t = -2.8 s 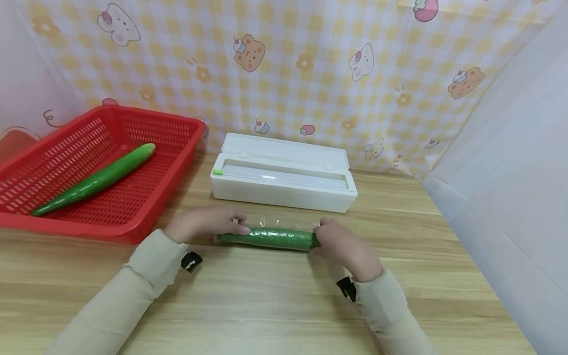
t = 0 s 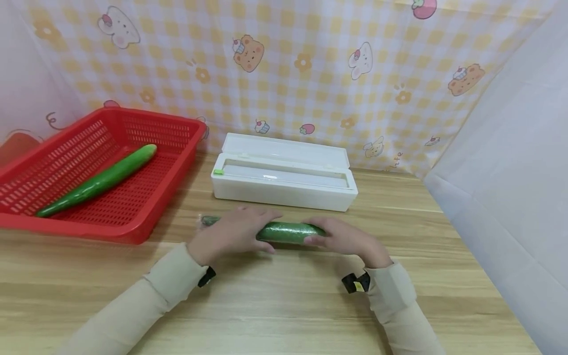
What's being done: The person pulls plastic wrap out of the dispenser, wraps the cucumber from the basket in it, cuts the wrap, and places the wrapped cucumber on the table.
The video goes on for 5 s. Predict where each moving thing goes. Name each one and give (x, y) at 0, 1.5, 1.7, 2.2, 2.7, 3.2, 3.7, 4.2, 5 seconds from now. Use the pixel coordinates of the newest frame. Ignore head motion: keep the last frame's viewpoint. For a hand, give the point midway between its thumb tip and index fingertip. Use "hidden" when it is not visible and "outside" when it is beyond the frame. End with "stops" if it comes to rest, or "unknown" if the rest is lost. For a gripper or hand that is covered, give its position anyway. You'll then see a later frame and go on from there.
plastic-wrapped green cucumber: (273, 232) (289, 219) (288, 222) (285, 218) (272, 209) (266, 208) (283, 224) (285, 216) (279, 214)
left hand: (274, 233) (281, 232) (281, 238) (284, 228) (285, 203) (292, 209) (293, 222) (284, 225) (275, 223)
right hand: (299, 233) (350, 179) (362, 183) (361, 181) (324, 172) (319, 169) (353, 190) (377, 189) (353, 154)

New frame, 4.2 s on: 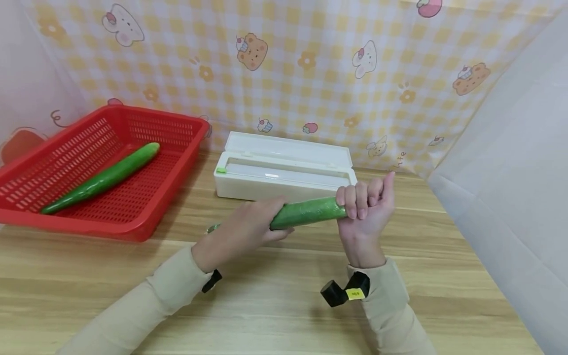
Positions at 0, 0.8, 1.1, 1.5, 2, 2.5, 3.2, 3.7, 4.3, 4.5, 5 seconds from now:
plastic-wrapped green cucumber: (288, 215) (282, 213) (280, 216) (281, 214) (309, 208) (319, 214) (302, 190) (296, 189) (287, 197) (284, 200) (285, 217)
left hand: (287, 224) (278, 222) (277, 227) (283, 221) (275, 225) (280, 243) (268, 203) (260, 193) (269, 199) (263, 206) (265, 214)
right hand: (380, 189) (356, 154) (353, 157) (342, 174) (396, 175) (411, 183) (367, 167) (364, 175) (341, 182) (336, 185) (319, 228)

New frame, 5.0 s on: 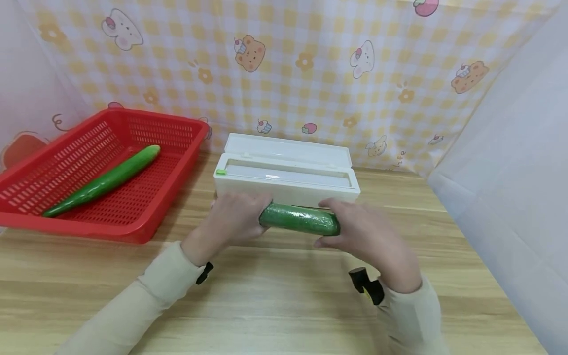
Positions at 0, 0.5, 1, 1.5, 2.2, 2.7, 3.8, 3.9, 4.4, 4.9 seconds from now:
plastic-wrapped green cucumber: (284, 217) (280, 217) (277, 221) (280, 206) (290, 215) (283, 202) (289, 203) (288, 203) (288, 204) (294, 200)
left hand: (264, 215) (278, 212) (267, 221) (245, 211) (244, 195) (226, 194) (249, 199) (250, 197) (252, 191) (253, 182)
right hand: (318, 228) (314, 229) (306, 229) (324, 208) (338, 241) (333, 206) (326, 210) (326, 213) (329, 229) (338, 223)

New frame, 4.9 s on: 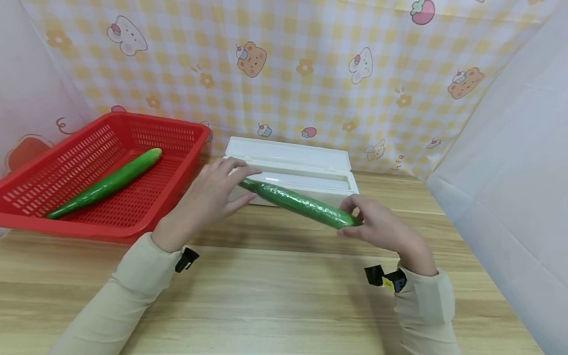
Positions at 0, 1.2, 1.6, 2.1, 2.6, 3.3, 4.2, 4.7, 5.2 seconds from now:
plastic-wrapped green cucumber: (295, 202) (396, 189) (397, 204) (397, 210) (402, 212) (417, 217) stops
left hand: (254, 184) (250, 186) (250, 189) (248, 189) (239, 182) (239, 175) (240, 179) (243, 176) (241, 174)
right hand: (338, 225) (408, 217) (405, 234) (405, 236) (405, 209) (337, 187) (333, 187) stops

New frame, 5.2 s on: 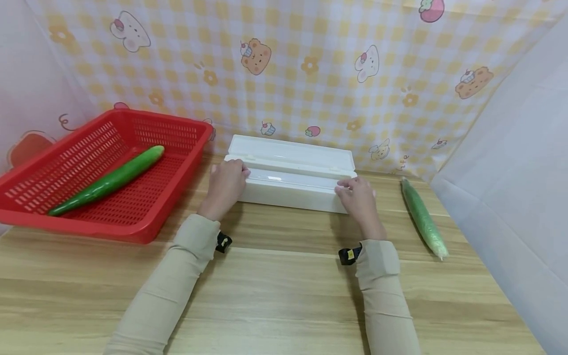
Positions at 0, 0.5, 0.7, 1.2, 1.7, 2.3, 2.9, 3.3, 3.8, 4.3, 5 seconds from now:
clear plastic wrap sheet: hidden (293, 180) (292, 180) (294, 179) (295, 176) (296, 173) (297, 171) (299, 169) (304, 167) stops
left hand: (244, 173) (244, 170) (245, 169) (247, 173) (245, 166) (244, 158) (243, 153) (243, 150) (248, 148) (249, 146) (249, 141)
right hand: (335, 186) (337, 184) (339, 182) (341, 178) (342, 175) (347, 169) (348, 174) (353, 166) (365, 160) (369, 158) (375, 154)

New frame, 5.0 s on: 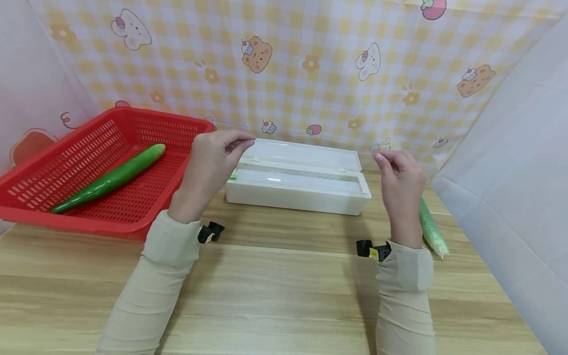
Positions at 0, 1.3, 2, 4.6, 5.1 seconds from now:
clear plastic wrap sheet: (308, 164) (311, 160) (314, 158) (320, 160) (317, 176)
left hand: (250, 140) (246, 128) (244, 124) unknown
right hand: (376, 153) (392, 145) (403, 144) (445, 154) (442, 184)

